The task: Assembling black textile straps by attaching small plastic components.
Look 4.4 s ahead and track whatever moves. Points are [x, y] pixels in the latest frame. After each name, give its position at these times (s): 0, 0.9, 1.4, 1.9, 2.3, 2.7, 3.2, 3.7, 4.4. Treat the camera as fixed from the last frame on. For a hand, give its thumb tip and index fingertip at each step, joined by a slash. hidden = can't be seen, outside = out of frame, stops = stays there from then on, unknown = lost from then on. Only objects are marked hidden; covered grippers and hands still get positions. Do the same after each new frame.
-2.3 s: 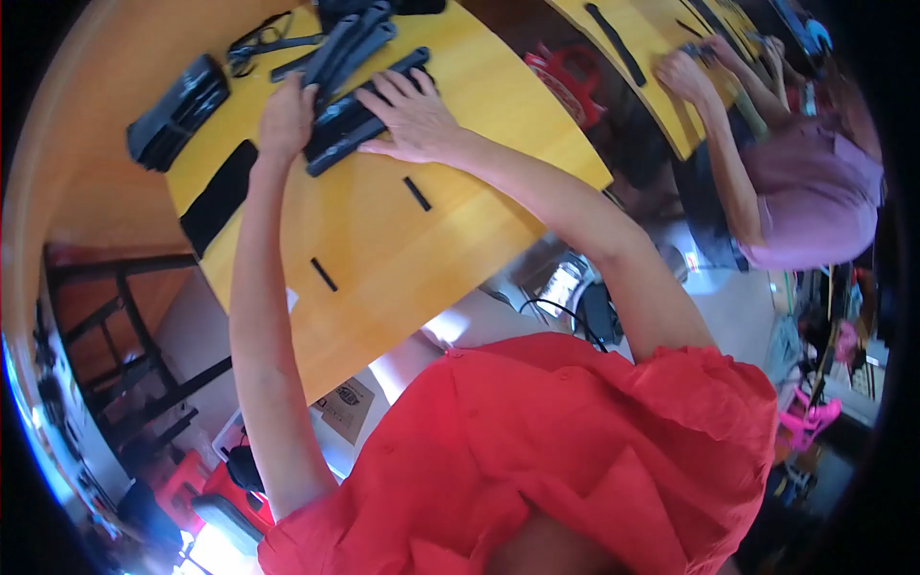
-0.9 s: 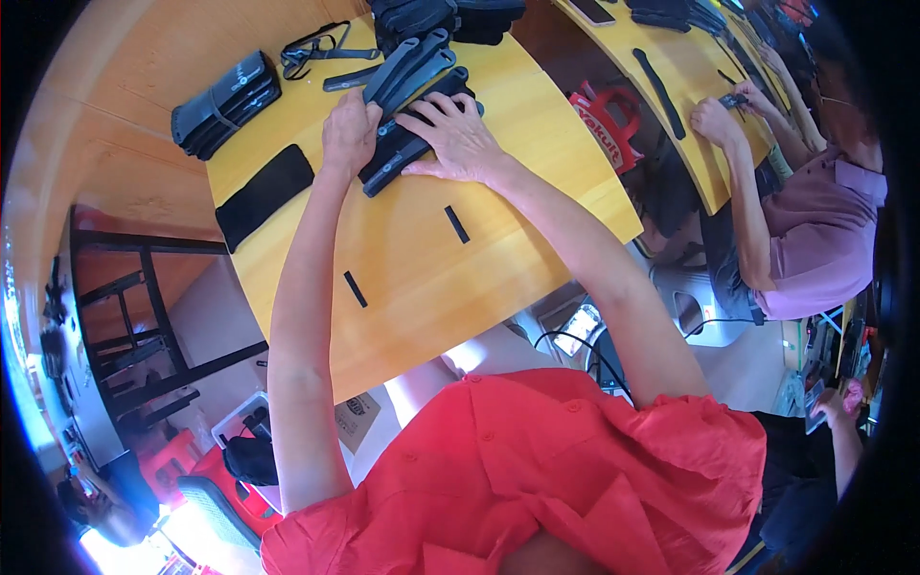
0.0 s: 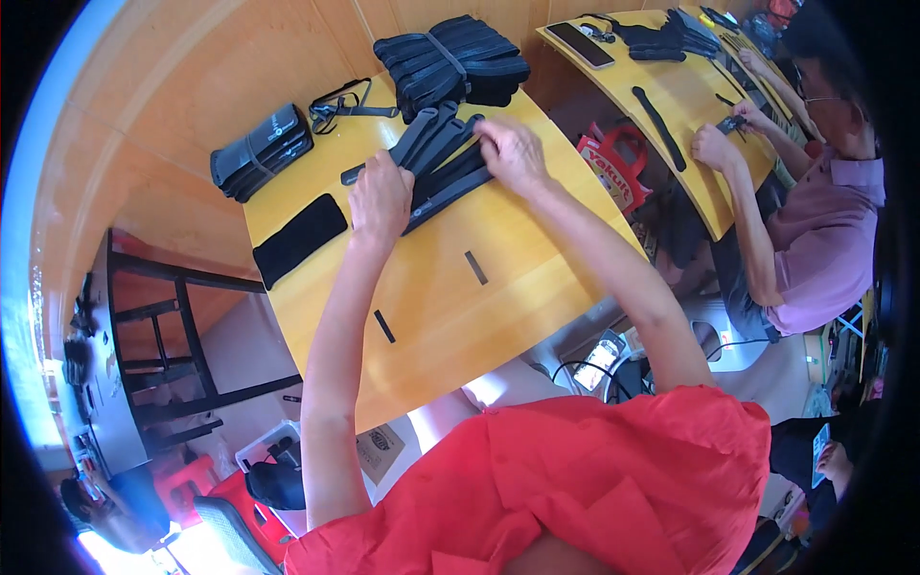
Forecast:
loose bunch of black straps: [431, 155] [422, 163] [462, 149] [483, 150] [489, 148] [486, 149] [501, 155] [489, 157] [508, 154]
thin stack of black straps: hidden hidden hidden hidden hidden hidden hidden [403, 152] [277, 325]
left hand: [399, 169]/[385, 171] [407, 196]/[390, 195] [440, 177]/[426, 176] [459, 165]/[447, 165] [483, 125]/[464, 118] [488, 110]/[468, 108] [502, 118]/[481, 116] [333, 101]/[344, 98] [196, 320]/[213, 303]
right hand: [488, 149]/[479, 131] [482, 82]/[491, 70] [455, 133]/[480, 106] [482, 124]/[501, 114] [486, 123]/[513, 112] [507, 110]/[506, 98] [504, 105]/[503, 112] [530, 118]/[527, 123] [544, 113]/[570, 119]

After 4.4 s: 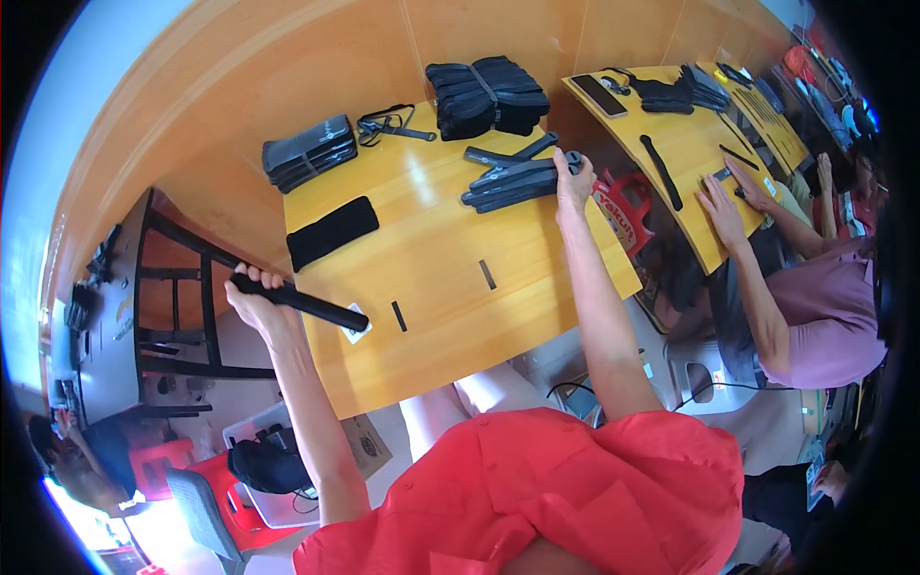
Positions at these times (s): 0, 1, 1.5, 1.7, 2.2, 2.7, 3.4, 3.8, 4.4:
loose bunch of black straps: [520, 183] [502, 183] [493, 197] stops
thin stack of black straps: [298, 300] [360, 406] [363, 389] [367, 387] [373, 373] [339, 373] [350, 379] stops
left hand: [224, 280]/[244, 268] [285, 396]/[300, 379] [286, 384]/[303, 364] [289, 374]/[303, 354] [310, 356]/[329, 335] [375, 382]/[408, 370] [387, 392]/[423, 382] [394, 389]/[425, 385] [399, 388]/[430, 384]
right hand: [554, 151]/[578, 159] [500, 211]/[502, 186] [415, 413]/[398, 386] [428, 394]/[415, 388] [438, 390]/[431, 389] [451, 371]/[449, 378] [442, 407]/[430, 403] [446, 404]/[431, 403] [446, 398]/[434, 398]

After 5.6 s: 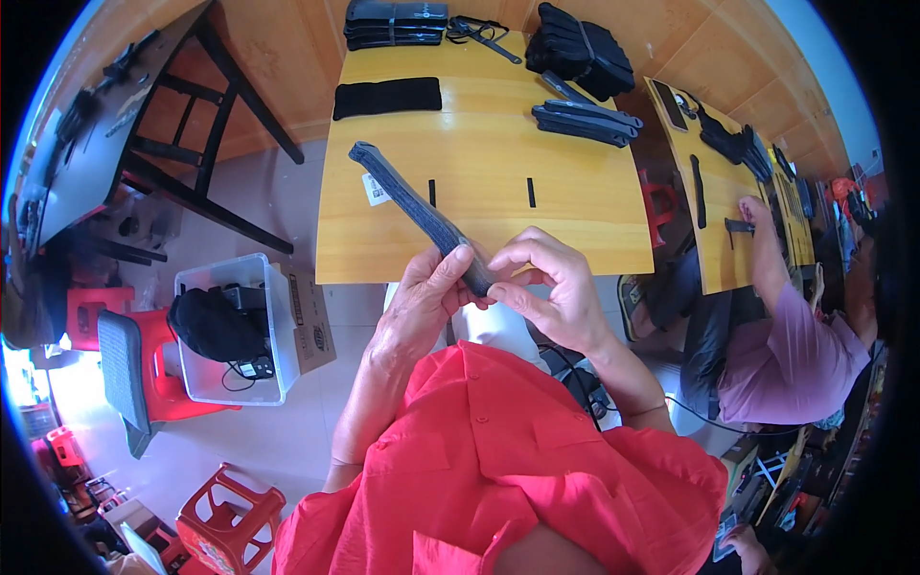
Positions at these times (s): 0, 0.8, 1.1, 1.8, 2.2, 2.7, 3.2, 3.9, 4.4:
thin stack of black straps: [423, 216] [412, 214] [415, 220] [412, 244] [436, 256] [467, 249] [456, 286] [353, 295] [343, 218]
single black strap with logo: hidden hidden hidden hidden hidden hidden hidden [663, 184] [648, 222]
left hand: [454, 241]/[481, 254] [452, 238]/[476, 257] [452, 247]/[470, 269] [479, 300]/[425, 313] [437, 301]/[427, 318] [445, 283]/[450, 320] [461, 292]/[456, 331] [274, 310]/[276, 354] [319, 265]/[349, 276]
right hand: [496, 288]/[498, 266] [484, 278]/[487, 267] [494, 276]/[490, 268] [469, 287]/[471, 286] [460, 294]/[456, 304] [448, 320]/[482, 292] [465, 301]/[479, 304] [701, 189]/[700, 209] [694, 196]/[690, 217]

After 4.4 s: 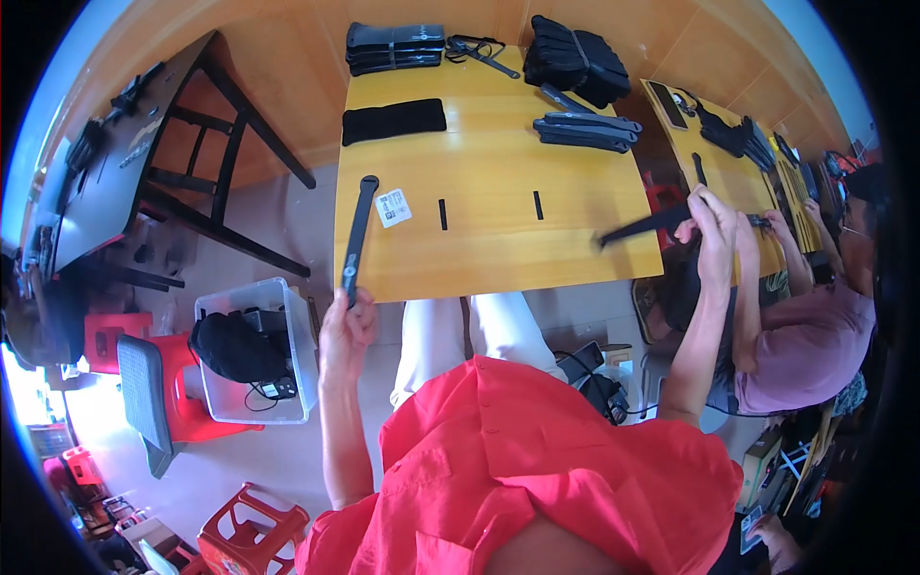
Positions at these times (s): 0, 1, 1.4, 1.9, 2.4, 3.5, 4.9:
thin stack of black straps: [356, 241] [376, 231] stops
single black strap with logo: [650, 224] [524, 298] [496, 271] [493, 233] [485, 209] stops
left hand: [336, 287]/[366, 297] [529, 290]/[525, 267] [452, 282]/[450, 284] [429, 234]/[432, 238] [426, 213]/[426, 213] [427, 203]/[426, 206] [435, 208]/[428, 199]
right hand: [692, 193]/[690, 215] [556, 295]/[545, 287] [560, 260]/[560, 256] [555, 224]/[554, 229] [544, 202]/[544, 206] [543, 196]/[542, 201] [543, 198]/[541, 196]

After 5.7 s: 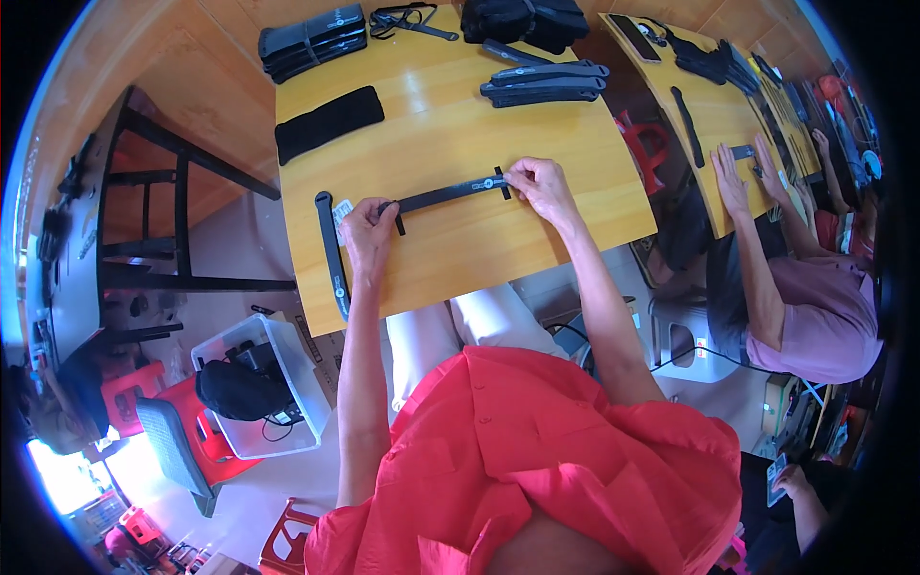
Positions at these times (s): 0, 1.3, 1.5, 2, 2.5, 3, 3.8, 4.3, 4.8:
left hand: [395, 206]/[389, 204] [387, 201]/[386, 202] [387, 201]/[385, 201] [387, 201]/[383, 202] [387, 202]/[382, 203] [385, 203]/[382, 203] [387, 201]/[372, 197] [370, 197]/[362, 186] unknown
right hand: [505, 176]/[510, 181] [499, 167]/[503, 172] [499, 166]/[503, 171] [498, 168]/[503, 172] [498, 168]/[503, 171] [497, 168]/[503, 170] [500, 167]/[508, 167] [511, 162]/[515, 161] [440, 231]/[446, 187]

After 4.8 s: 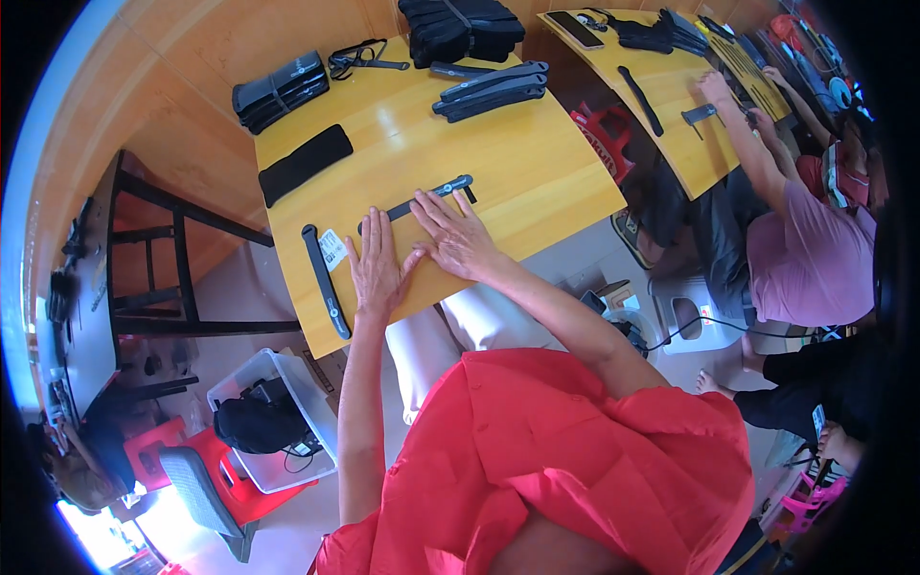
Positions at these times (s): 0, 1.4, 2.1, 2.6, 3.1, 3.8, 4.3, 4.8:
thin stack of black straps: [323, 280] [311, 279] [319, 314] [321, 325] [334, 321] [334, 320] [338, 325] [345, 320]
right hand: [419, 244]/[418, 203] [436, 351]/[433, 349] [398, 353]/[385, 324] [410, 320]/[402, 309] [418, 333]/[408, 328] [425, 335]/[411, 328] [426, 334]/[410, 326] [429, 328]/[414, 323]

